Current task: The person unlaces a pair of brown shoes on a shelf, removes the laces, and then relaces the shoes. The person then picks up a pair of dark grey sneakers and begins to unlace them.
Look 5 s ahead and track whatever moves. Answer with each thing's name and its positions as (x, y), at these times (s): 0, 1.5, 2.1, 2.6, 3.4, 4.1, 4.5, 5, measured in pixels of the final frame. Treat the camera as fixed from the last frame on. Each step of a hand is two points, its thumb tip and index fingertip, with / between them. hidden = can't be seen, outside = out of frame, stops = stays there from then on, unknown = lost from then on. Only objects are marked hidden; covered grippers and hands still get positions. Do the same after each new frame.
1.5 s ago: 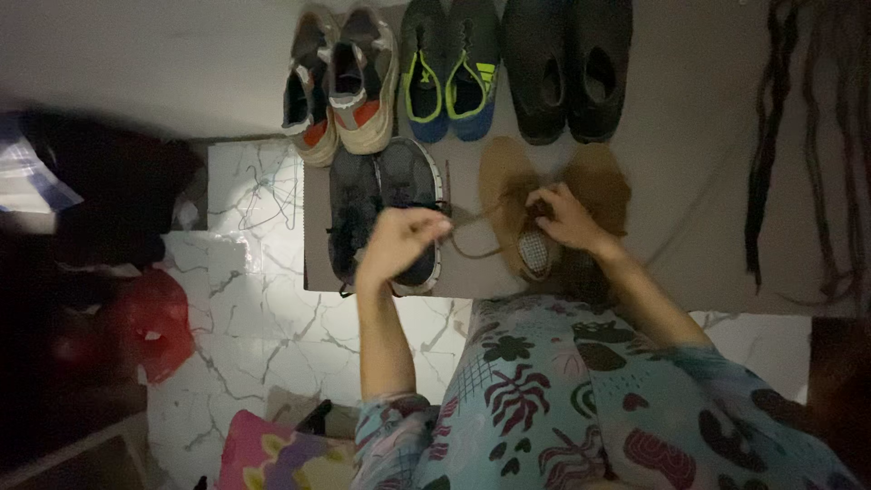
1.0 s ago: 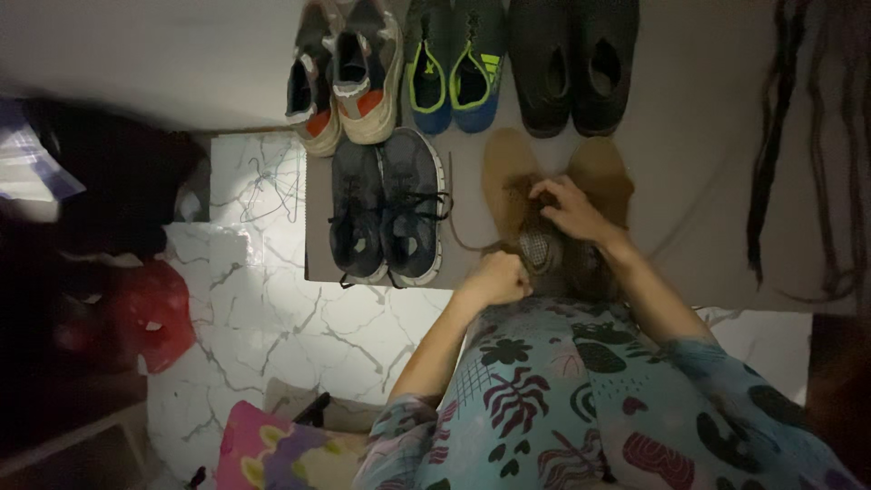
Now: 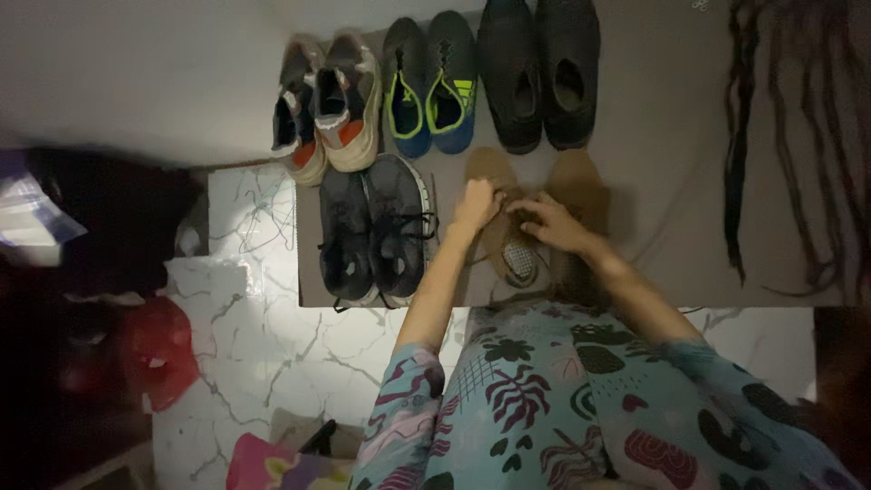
brown shoelace: (498, 208) (499, 208) (452, 216) (462, 181) (457, 209) (444, 186) (444, 186) (458, 202)
left hand: (500, 195)/(496, 190) (498, 189)/(505, 179) (436, 169)/(435, 157) (508, 185)/(506, 179) (446, 175)/(445, 164) (482, 169)/(483, 157) (480, 169)/(483, 153) (513, 196)/(509, 188)

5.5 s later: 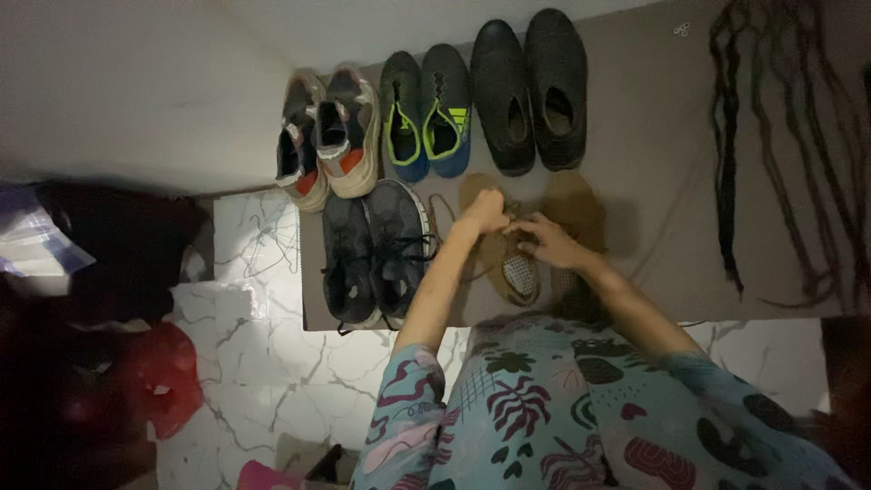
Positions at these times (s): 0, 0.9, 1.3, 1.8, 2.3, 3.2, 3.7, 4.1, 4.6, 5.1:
brown shoelace: (456, 222) (465, 225) (450, 231) (449, 228) (446, 224) (437, 213) (440, 213) (434, 217) (435, 211) (438, 209)
left hand: (508, 220)/(496, 213) (462, 174)/(450, 160) (489, 245)/(491, 230) (473, 240)/(477, 227) (412, 210)/(408, 206) (463, 234)/(465, 227) (429, 218)/(424, 213) (470, 239)/(473, 230) (453, 229)/(452, 224) (440, 218)/(439, 207)

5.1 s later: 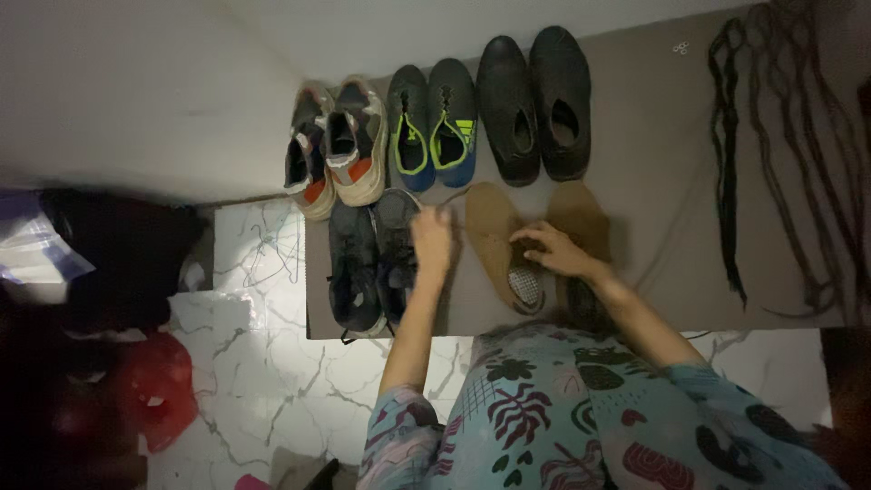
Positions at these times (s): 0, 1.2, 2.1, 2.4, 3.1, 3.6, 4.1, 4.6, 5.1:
brown suede shoe: (502, 248) (503, 246) (501, 239) (503, 238) (523, 253) stops
brown shoelace: (442, 214) (422, 215) (427, 211) (430, 214) (502, 198) (528, 108) (618, 59) (724, 100) (777, 77)
left hand: (444, 222)/(444, 212) (427, 224)/(422, 218) (418, 235)/(411, 217) (419, 223)/(417, 218) (431, 223)/(432, 211) (480, 65)/(483, 46) outside outside outside
right hand: (523, 256)/(510, 239) (524, 255)/(512, 237) (522, 250)/(507, 230) (524, 248)/(517, 223) (600, 162)/(595, 155) (580, 150)/(575, 141) (557, 153)/(553, 150) (629, 197)/(620, 192) (680, 184)/(710, 166)

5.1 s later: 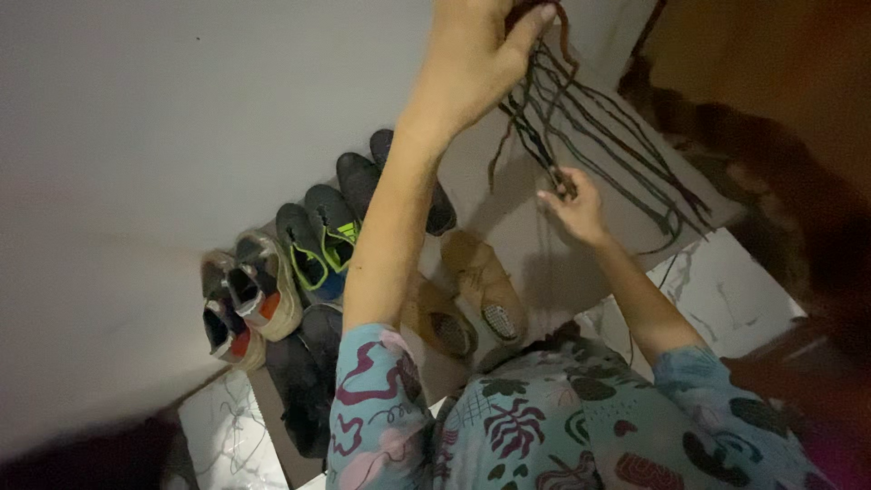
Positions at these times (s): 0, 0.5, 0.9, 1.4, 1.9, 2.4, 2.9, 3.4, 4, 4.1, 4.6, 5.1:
brown shoelace: (533, 102) (503, 84) (485, 115) (505, 167) (521, 181) (519, 179) (526, 178) (525, 180) (524, 183) (524, 182) (523, 180) (519, 208)
left hand: (547, 7)/outside outside (394, 0)/outside (419, 72)/(421, 64) (444, 86)/(443, 77) (453, 84)/(447, 82) (465, 103)/(461, 90) (464, 105)/(443, 105) (464, 105)/(467, 106) (461, 102)/(466, 107) (451, 111)/(454, 102) (395, 218)/(396, 208)
right hand: (541, 193)/(554, 170) (535, 184)/(534, 190) (560, 226)/(574, 241) (587, 252)/(583, 265) (587, 259)/(586, 253) (590, 259)/(589, 258) (587, 255)/(589, 247) (587, 258)/(589, 247) (592, 261)/(592, 249) (594, 262)/(596, 253) (584, 263)/(595, 246) (531, 278)/(532, 266)

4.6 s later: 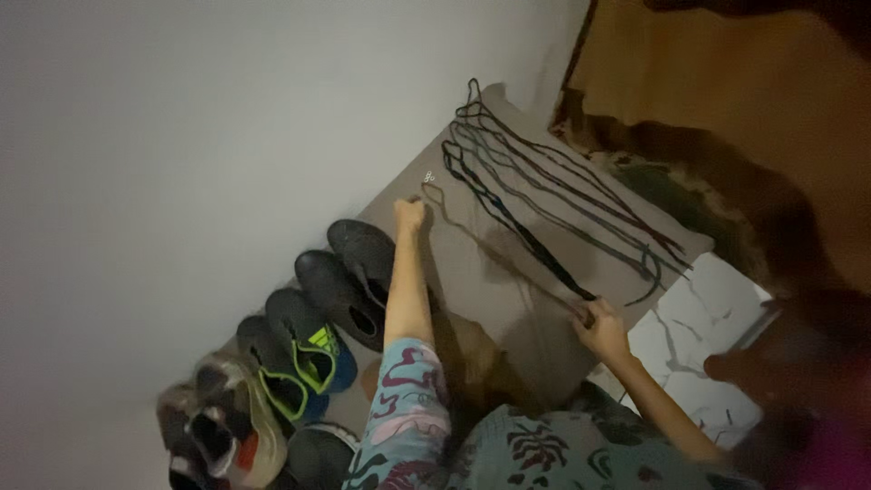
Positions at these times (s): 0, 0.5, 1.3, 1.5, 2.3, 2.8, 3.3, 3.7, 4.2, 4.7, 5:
brown suede shoe: (373, 378) (373, 378) (430, 447) (428, 455) (394, 489) outside stops
brown suede shoe: (476, 362) (476, 362) (494, 390) (494, 391) (483, 396) (480, 402) (480, 402) (479, 404) stops
brown shoelace: (498, 255) (501, 285) stops
brown shoelace: (482, 364) (482, 364) (482, 364) (482, 364) (482, 364) (475, 384) (478, 386) (451, 398) (448, 424) (459, 412) (463, 405)
left hand: (421, 205)/(422, 197) (388, 314)/(387, 303) (469, 458)/(444, 472) (459, 466)/(444, 473) outside (452, 445)/(444, 436) (479, 413)/(472, 412) (417, 435)/(426, 438) (366, 489)/outside (468, 432)/(458, 422) (457, 439)/(447, 429)
right hand: (574, 321)/(580, 304) (529, 346)/(527, 334) (507, 416)/(498, 380) (509, 418)/(498, 380) (504, 417)/(491, 388) (499, 431)/(484, 395) (495, 431)/(484, 401) (498, 431)/(486, 398) (496, 428)/(485, 395) (496, 423)/(483, 394) (496, 414)/(485, 391)

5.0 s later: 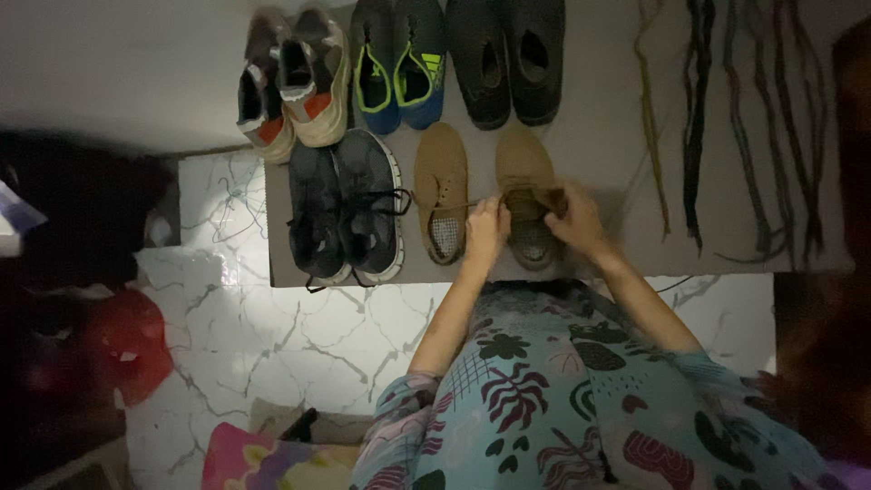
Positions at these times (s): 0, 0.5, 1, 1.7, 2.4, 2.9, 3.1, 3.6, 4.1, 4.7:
brown suede shoe: (527, 197) (525, 194) (528, 192) (528, 206) (547, 184) (591, 167) (575, 137) (537, 137) (514, 159) (520, 206)
brown shoelace: (506, 196) (510, 195) (490, 198) (519, 197) (513, 178) (586, 135) (578, 116) (548, 124) (577, 132) (564, 168)
left hand: (501, 206)/(498, 193) (512, 213)/(508, 194) (536, 201)/(532, 199) (532, 215)/(529, 208) (476, 208)/(473, 196) (517, 187)/(509, 149) (531, 174)/(536, 138) (537, 179)/(500, 127) (529, 195)/(486, 148) (530, 229)/(493, 195)
right hand: (547, 214)/(553, 190) (552, 214)/(556, 192) (551, 208)/(553, 189) (553, 210)/(552, 193) (585, 183)/(579, 165) (645, 146)/(640, 122) (631, 138)/(626, 109) (563, 164)/(566, 122) (650, 54)/(650, 37) (574, 120)/(556, 117)

